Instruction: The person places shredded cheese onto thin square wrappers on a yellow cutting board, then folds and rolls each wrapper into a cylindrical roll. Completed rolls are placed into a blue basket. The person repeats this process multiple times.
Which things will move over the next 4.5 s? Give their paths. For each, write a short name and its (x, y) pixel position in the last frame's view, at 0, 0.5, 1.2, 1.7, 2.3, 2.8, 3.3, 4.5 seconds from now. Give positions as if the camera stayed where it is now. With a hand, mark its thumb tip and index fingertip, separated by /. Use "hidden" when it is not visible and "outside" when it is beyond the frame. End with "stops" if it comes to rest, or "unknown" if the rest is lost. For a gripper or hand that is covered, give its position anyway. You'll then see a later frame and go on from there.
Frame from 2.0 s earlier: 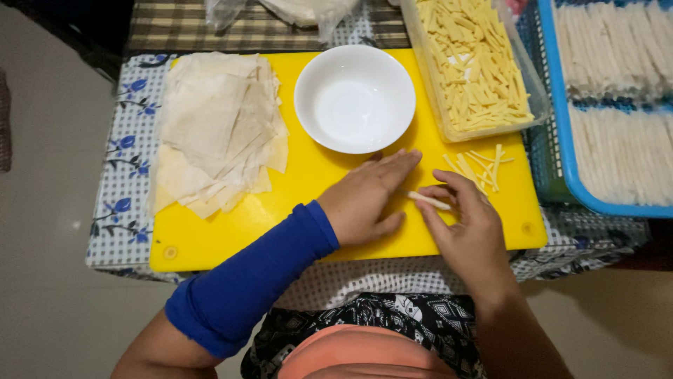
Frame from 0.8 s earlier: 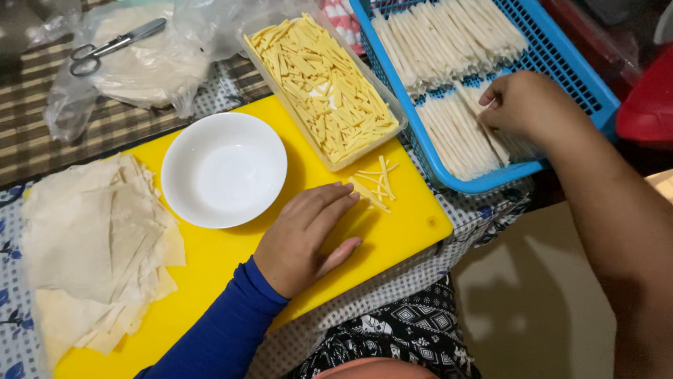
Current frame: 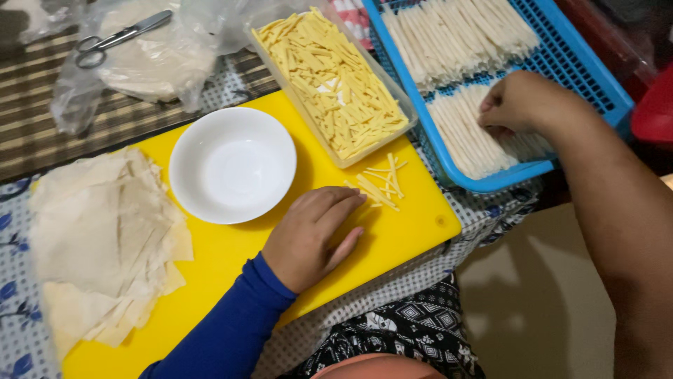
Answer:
thin pale wrapper: (89, 232) (89, 232) (107, 215) (94, 243) (303, 286) (301, 264) (287, 255) (281, 249)
left hand: (357, 233)/(359, 197) (310, 251)/(306, 230) (116, 232)/(107, 233) (55, 236)/(65, 234) (276, 288)/(248, 259) (273, 259)/(252, 240) (249, 251)/(224, 236) (293, 292)/(286, 277)
right hand: (487, 123)/(490, 117) (383, 231)/(383, 217) (391, 214)/(388, 203) (384, 216)/(381, 210) (355, 278)/(343, 236) (370, 203)/(370, 184) (337, 190)/(337, 172) (310, 279)/(305, 261)

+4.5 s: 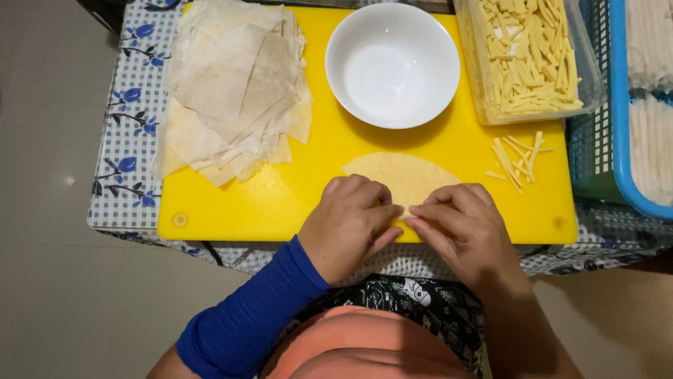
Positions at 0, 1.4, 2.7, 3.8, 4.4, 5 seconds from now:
left hand: (397, 231)/(397, 214) (400, 226)/(394, 216) (396, 219)/(398, 207) (435, 264)/(421, 193) (439, 263)/(428, 179) (444, 268)/(435, 183)
right hand: (411, 227)/(415, 207) (412, 227)/(414, 211) (414, 218)/(417, 203) (432, 213)/(436, 195) (441, 213)/(449, 201) (445, 224)/(456, 201)

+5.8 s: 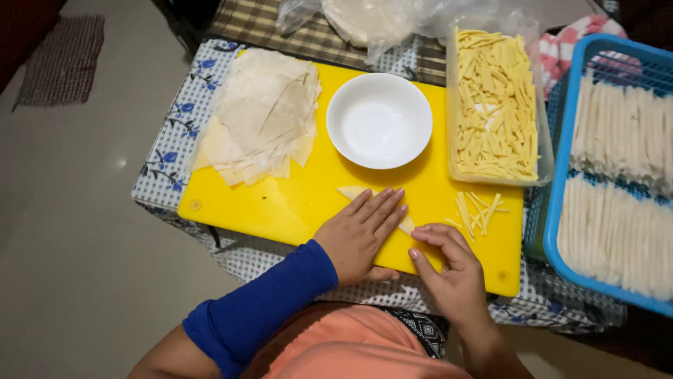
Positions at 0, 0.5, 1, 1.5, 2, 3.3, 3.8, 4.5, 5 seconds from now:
thin pale wrapper: (379, 208) (379, 209) (362, 205) (359, 214) (360, 208) (359, 208) (388, 211) (383, 193) (642, 185)
left hand: (396, 277)/(400, 204) (394, 278)/(398, 200) (363, 274)/(370, 218) (355, 274)/(364, 220) (356, 267)/(360, 218) (357, 265)/(366, 214) (390, 272)/(416, 193) (331, 226)/(332, 187) (323, 227)/(326, 191)
right hand: (414, 253)/(416, 237) (405, 237)/(411, 221) (370, 237)/(377, 227) (358, 156)/(383, 132) (366, 232)/(374, 181) (371, 250)/(389, 194) (443, 246)/(431, 216) (381, 201)/(392, 185) (649, 217)/outside

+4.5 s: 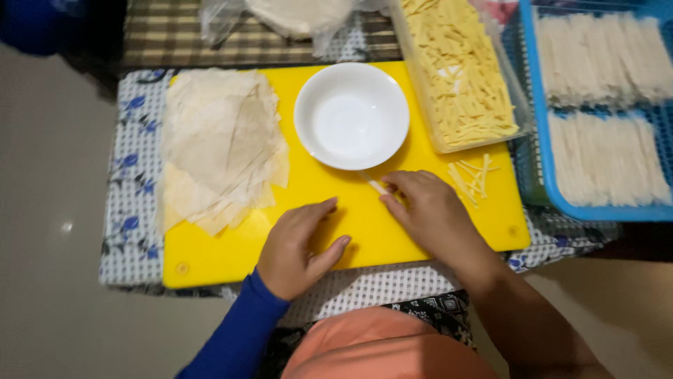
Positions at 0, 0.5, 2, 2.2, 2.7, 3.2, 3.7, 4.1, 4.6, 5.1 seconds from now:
thin pale wrapper: (383, 191) (616, 111) hidden hidden hidden hidden hidden hidden hidden hidden
thin pale wrapper: (219, 140) (219, 140) (219, 140) (219, 140) (228, 132) (367, 229) (381, 214) (379, 210) (382, 202) (384, 199)
yellow cheese strip: hidden hidden hidden hidden hidden hidden (459, 179) (459, 179) (485, 188) (442, 225)
left hand: (344, 242)/(332, 202) (335, 245)/(327, 208) (286, 207)/(280, 189) (243, 154)/(235, 146) (218, 128)/(214, 130) (339, 217)/(338, 211) (362, 206)/(344, 186) (353, 206)/(343, 185) (394, 249)/(392, 224) (433, 235)/(430, 224)
right hand: (383, 199)/(388, 180) (630, 139)/(648, 122) (552, 200)/(559, 188) (473, 232)/(473, 220) (466, 227)/(464, 213) (414, 247)/(412, 210) (459, 207)/(464, 185) (468, 204)/(482, 181) (485, 190)/(495, 172) (464, 227)/(464, 206)

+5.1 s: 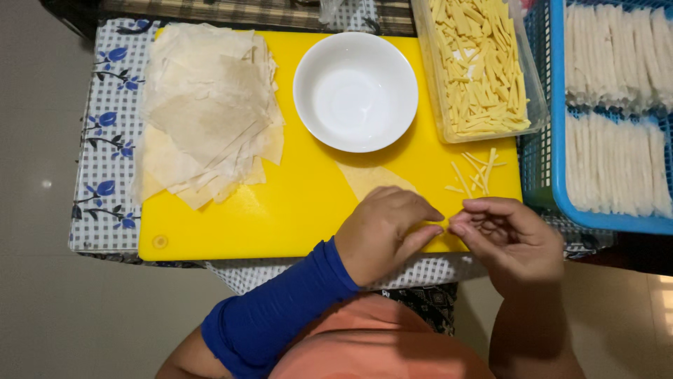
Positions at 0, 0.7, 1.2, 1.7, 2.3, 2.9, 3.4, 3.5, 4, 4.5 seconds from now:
thin pale wrapper: (373, 184) (373, 184) (373, 184) (373, 184) (373, 184) (373, 184) (373, 184) (373, 184) (373, 184) (383, 195)
yellow cheese strip: (445, 223) (443, 233) (437, 237) (447, 227) (434, 242) (440, 234) (376, 189) (386, 197) (393, 229) (381, 222)
split-off yellow cheese sliver: hidden hidden hidden hidden hidden (441, 234) (486, 196) stops
left hand: (435, 233)/(433, 221) (424, 235)/(428, 225) (422, 243)/(429, 219) (417, 235)/(427, 213) (427, 234)/(430, 227) (426, 243)/(430, 235) (371, 198)/(375, 189) (379, 207)/(379, 196) (366, 227)/(366, 216) (363, 225)/(361, 215)
right hand: (466, 227)/(469, 205) (453, 252)/(461, 238) (450, 258)/(457, 239) (457, 249)/(456, 235) (443, 257)/(440, 241) (449, 241)/(449, 230) (499, 204)/(506, 194) (492, 208)/(499, 193) (416, 243)/(418, 234) (401, 229)/(403, 216)

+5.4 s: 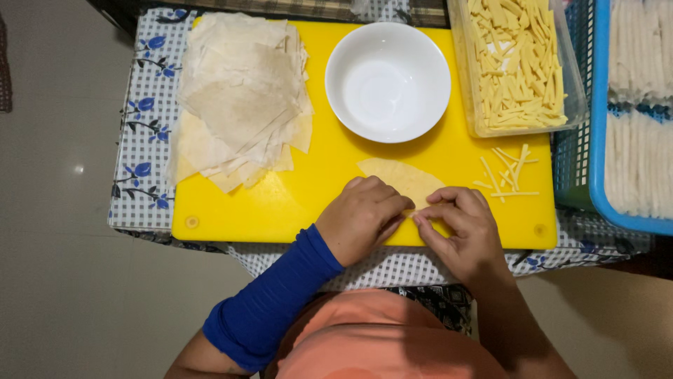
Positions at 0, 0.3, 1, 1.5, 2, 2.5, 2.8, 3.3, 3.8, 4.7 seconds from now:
thin pale wrapper: (406, 186) (406, 186) (407, 185) (409, 184) (405, 182) (409, 189) (409, 187) (409, 191) (428, 178) (407, 169)
left hand: (400, 224)/(407, 210) (401, 226)/(404, 218) (406, 220)/(402, 214) (405, 222)/(403, 216) (414, 239)/(420, 200) (431, 270)/(425, 207) (433, 268)/(423, 203) (444, 272)/(428, 197) (458, 258)/(429, 175) (447, 242)/(427, 157)
right hand: (420, 222)/(424, 213) (421, 221)/(426, 212) (417, 222)/(417, 208) (418, 222)/(421, 208) (420, 220)/(422, 204) (430, 224)/(430, 206) (436, 220)/(438, 205) (439, 224)/(443, 204) (467, 217)/(467, 204) (425, 200)/(427, 185)

